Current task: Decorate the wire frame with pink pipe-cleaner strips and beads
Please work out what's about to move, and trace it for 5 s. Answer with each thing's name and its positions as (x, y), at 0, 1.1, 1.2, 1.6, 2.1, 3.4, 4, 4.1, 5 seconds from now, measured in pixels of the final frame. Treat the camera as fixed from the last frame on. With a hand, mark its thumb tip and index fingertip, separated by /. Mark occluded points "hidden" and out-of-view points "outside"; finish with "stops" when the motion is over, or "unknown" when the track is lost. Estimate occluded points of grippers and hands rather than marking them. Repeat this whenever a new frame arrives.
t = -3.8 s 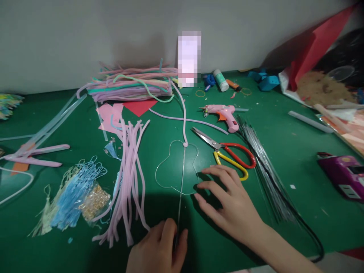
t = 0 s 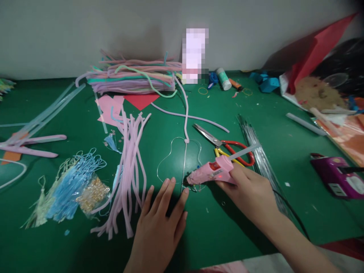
pink hot glue gun: (214, 171) (211, 172) (211, 171) (215, 171) (215, 172) (234, 133) (234, 123) (237, 126) (237, 126)
right hand: (218, 172)/(226, 179) (215, 173)/(223, 181) (214, 172)/(222, 180) (217, 173)/(226, 178) (216, 173)/(225, 179) (226, 141)/(240, 139) (227, 127)/(243, 131) (221, 138)/(233, 137) (198, 188)/(194, 189)

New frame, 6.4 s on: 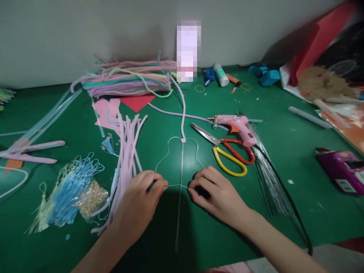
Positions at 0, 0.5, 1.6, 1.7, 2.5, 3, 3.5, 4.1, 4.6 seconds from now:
wire frame with pink pipe cleaner attached: (182, 163) (182, 163) (182, 163) (182, 164) (182, 163) (183, 163) (181, 152) (172, 129) (176, 132)
left hand: (161, 186)/(166, 186) (164, 187)/(170, 186) (177, 218)/(182, 198) (173, 212)/(179, 193) (166, 183)/(169, 189) (166, 184)/(169, 185) (169, 185)/(171, 197) (159, 171)/(166, 184) (170, 173)/(177, 179)
right hand: (191, 187)/(189, 189) (192, 187)/(190, 189) (193, 185)/(179, 177) (194, 186)/(179, 178) (193, 182)/(180, 172) (187, 169)/(181, 175) (183, 160)/(176, 165) (188, 160)/(187, 152) (184, 170)/(188, 160)

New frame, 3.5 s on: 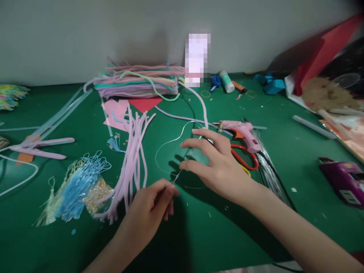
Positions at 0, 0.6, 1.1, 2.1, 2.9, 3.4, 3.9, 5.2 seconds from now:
wire frame with pink pipe cleaner attached: (188, 154) (181, 132) (185, 135) (188, 135) stops
left hand: (176, 185)/(177, 198) (168, 171)/(173, 184) (178, 174)/(183, 180) (181, 178)/(188, 182) stops
right hand: (191, 162)/(183, 167) (195, 163)/(194, 154) (192, 172)/(196, 163) stops

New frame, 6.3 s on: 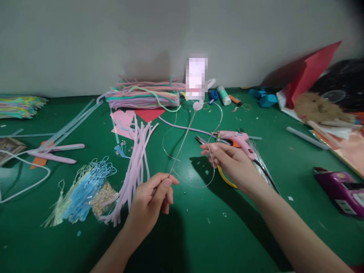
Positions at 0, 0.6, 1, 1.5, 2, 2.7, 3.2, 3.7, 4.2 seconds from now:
wire frame with pink pipe cleaner attached: (186, 135) (170, 137) (167, 138) (171, 138) (174, 139) stops
left hand: (170, 178)/(176, 186) (167, 181)/(173, 197) (167, 178)/(173, 195) (170, 178)/(175, 195) (171, 180)/(177, 196) (171, 180)/(178, 196) (171, 179)/(178, 196) (172, 178)/(178, 195) (172, 177)/(177, 192)
right hand: (209, 145)/(200, 147) (186, 159)/(176, 168) (182, 178)/(185, 177) (179, 177)/(187, 176) (177, 182)/(185, 177) (179, 181)/(187, 177) (180, 181)/(186, 177) (180, 181)/(186, 177) (198, 162)/(206, 137)

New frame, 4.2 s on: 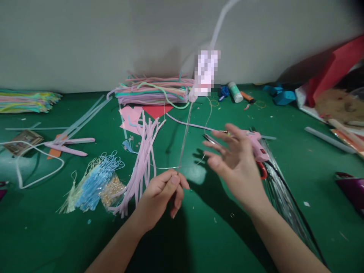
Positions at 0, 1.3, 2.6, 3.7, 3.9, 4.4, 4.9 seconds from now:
wire frame with pink pipe cleaner attached: (185, 135) (206, 148) (205, 153) (205, 153) (208, 150) (213, 151) (222, 148)
left hand: (180, 173)/(185, 189) (186, 176)/(189, 182) (188, 181)/(183, 189) (188, 182)/(184, 190) (192, 185)/(188, 186) (186, 179)/(183, 183) (120, 161)/(121, 185)
right hand: (208, 159)/(218, 134) (190, 166)/(190, 167) (190, 176)/(190, 174) (189, 177)/(191, 178) (193, 175)/(195, 176) (196, 175)/(198, 175) (203, 173)/(207, 175)

